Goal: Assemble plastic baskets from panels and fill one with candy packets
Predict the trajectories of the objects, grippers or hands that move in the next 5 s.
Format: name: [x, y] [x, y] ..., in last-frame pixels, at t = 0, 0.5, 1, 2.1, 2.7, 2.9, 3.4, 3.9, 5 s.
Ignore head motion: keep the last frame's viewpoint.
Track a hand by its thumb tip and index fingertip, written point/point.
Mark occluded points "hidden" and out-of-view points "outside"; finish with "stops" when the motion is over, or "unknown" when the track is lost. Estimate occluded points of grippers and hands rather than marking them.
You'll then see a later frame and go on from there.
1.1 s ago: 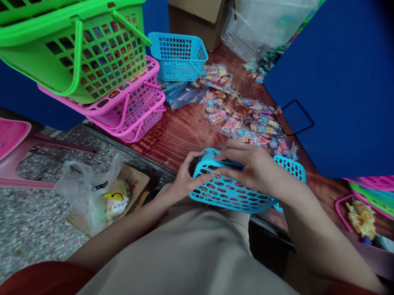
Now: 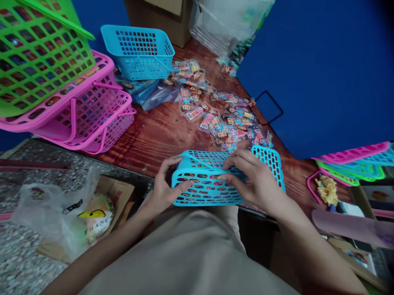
blue lidded plastic basket filled with candy packets: [209, 179] [211, 178] [218, 175] [212, 156] [216, 157] [214, 158] stops
left hand: [191, 182]/[181, 161] [191, 175]/[179, 154] [217, 173]/[209, 160] [220, 133]/[210, 132] [222, 134]/[215, 124] [220, 136]/[216, 133] [215, 162]/[218, 140] [214, 165]/[219, 144] [194, 185]/[205, 166]
right hand: [223, 175]/[223, 171] [218, 166]/[224, 167] [230, 172]/[234, 164] [236, 132]/[236, 141] [237, 145]/[233, 144] [228, 187]/[226, 160] [227, 182]/[223, 166] [222, 185]/[222, 166] [210, 184]/[210, 163]

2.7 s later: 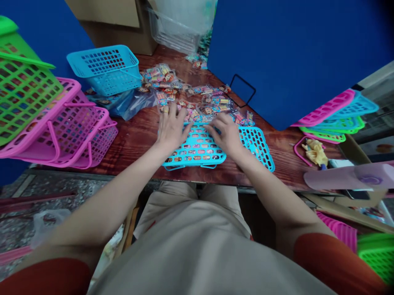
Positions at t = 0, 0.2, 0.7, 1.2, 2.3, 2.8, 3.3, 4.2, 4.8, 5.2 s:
left hand: [194, 123]/[187, 117] [193, 125]/[191, 124] [191, 150]/[192, 130] [191, 152]/[193, 133] [178, 174]/[184, 155] [176, 163]/[185, 155] [179, 161]/[185, 154] [205, 154]/[200, 144] [203, 153]/[204, 137] [204, 153]/[205, 138]
right hand: [206, 129]/[207, 130] [208, 168]/[203, 146] [210, 166]/[201, 152] [205, 170]/[201, 152] [195, 171]/[189, 151] [193, 158]/[192, 139] [193, 157]/[192, 139] [221, 130]/[218, 133] [217, 120]/[218, 129] [211, 118]/[214, 127]

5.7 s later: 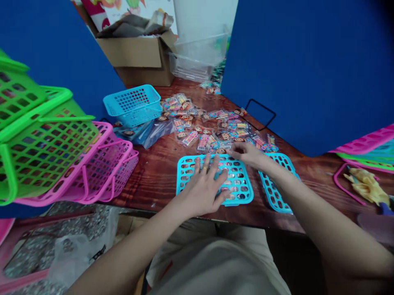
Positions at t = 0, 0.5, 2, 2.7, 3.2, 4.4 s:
blue lidded plastic basket filled with candy packets: [214, 179] [212, 183] [210, 184] [212, 180] [213, 180] [218, 216]
left hand: [230, 194]/[228, 173] [230, 195]/[225, 178] [220, 193]/[227, 174] [226, 195]/[226, 171] [217, 177]/[215, 152] [184, 226]/[188, 224]
right hand: [222, 154]/[230, 154] [190, 159]/[196, 159] [222, 201]/[213, 186] [238, 171]/[233, 155] [237, 161]/[242, 163] [252, 215]/[259, 204]

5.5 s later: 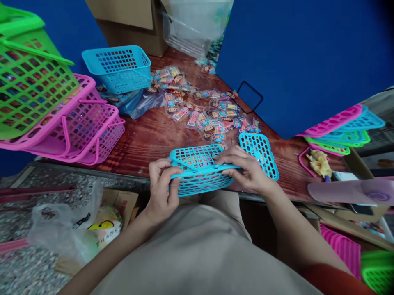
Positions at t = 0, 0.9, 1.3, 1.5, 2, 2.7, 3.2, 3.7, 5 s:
blue lidded plastic basket filled with candy packets: [200, 170] [203, 164] stops
left hand: [177, 178]/[182, 174] [184, 174]/[184, 172] [184, 174]/[185, 171] [185, 173]/[186, 171] [185, 174]/[185, 172] [186, 175]/[186, 171] [187, 173]/[187, 172] stops
right hand: [222, 173]/[216, 166] [225, 167]/[232, 159] [234, 162]/[235, 156] [233, 160]/[235, 157] [233, 164]/[235, 155] [232, 169]/[227, 164] [231, 167]/[231, 159] [229, 168]/[221, 163] [225, 165]/[227, 161]

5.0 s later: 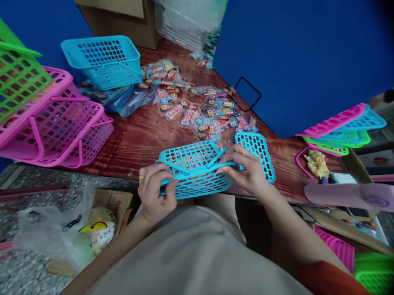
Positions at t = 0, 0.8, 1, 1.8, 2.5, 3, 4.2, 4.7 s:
blue lidded plastic basket filled with candy packets: [195, 170] [187, 144] [187, 144] [188, 145] [186, 145] [185, 146] [183, 135] [185, 133]
left hand: [174, 178]/[173, 178] [169, 121]/[164, 127] [169, 119]/[164, 125] [178, 133]/[184, 125] [178, 137]/[182, 127] [175, 173]/[178, 145] [171, 146]/[175, 130] [171, 139]/[175, 126]
right hand: [218, 170]/[219, 166] [204, 113]/[208, 124] [202, 113]/[210, 124] [203, 114]/[209, 125] [205, 169]/[195, 137] [205, 168]/[195, 148] [213, 149]/[201, 132] [212, 141]/[201, 126]

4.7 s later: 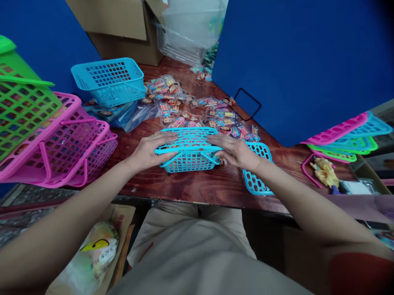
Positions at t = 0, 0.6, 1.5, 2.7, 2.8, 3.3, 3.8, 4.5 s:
blue lidded plastic basket filled with candy packets: [189, 149] [188, 147] [190, 156] [187, 158] stops
left hand: [176, 155]/[179, 141] [175, 149]/[180, 140] [174, 175]/[181, 166] [181, 179]/[181, 172] [180, 179]/[182, 171] [183, 186]/[183, 171] [180, 182]/[183, 172] [195, 167]/[195, 142]
right hand: [216, 157]/[205, 142] [212, 149]/[200, 137] [209, 173]/[202, 165] [188, 157]/[184, 142] [189, 158]/[184, 142] [196, 177]/[184, 151] [196, 180]/[184, 152] [197, 182]/[190, 142]

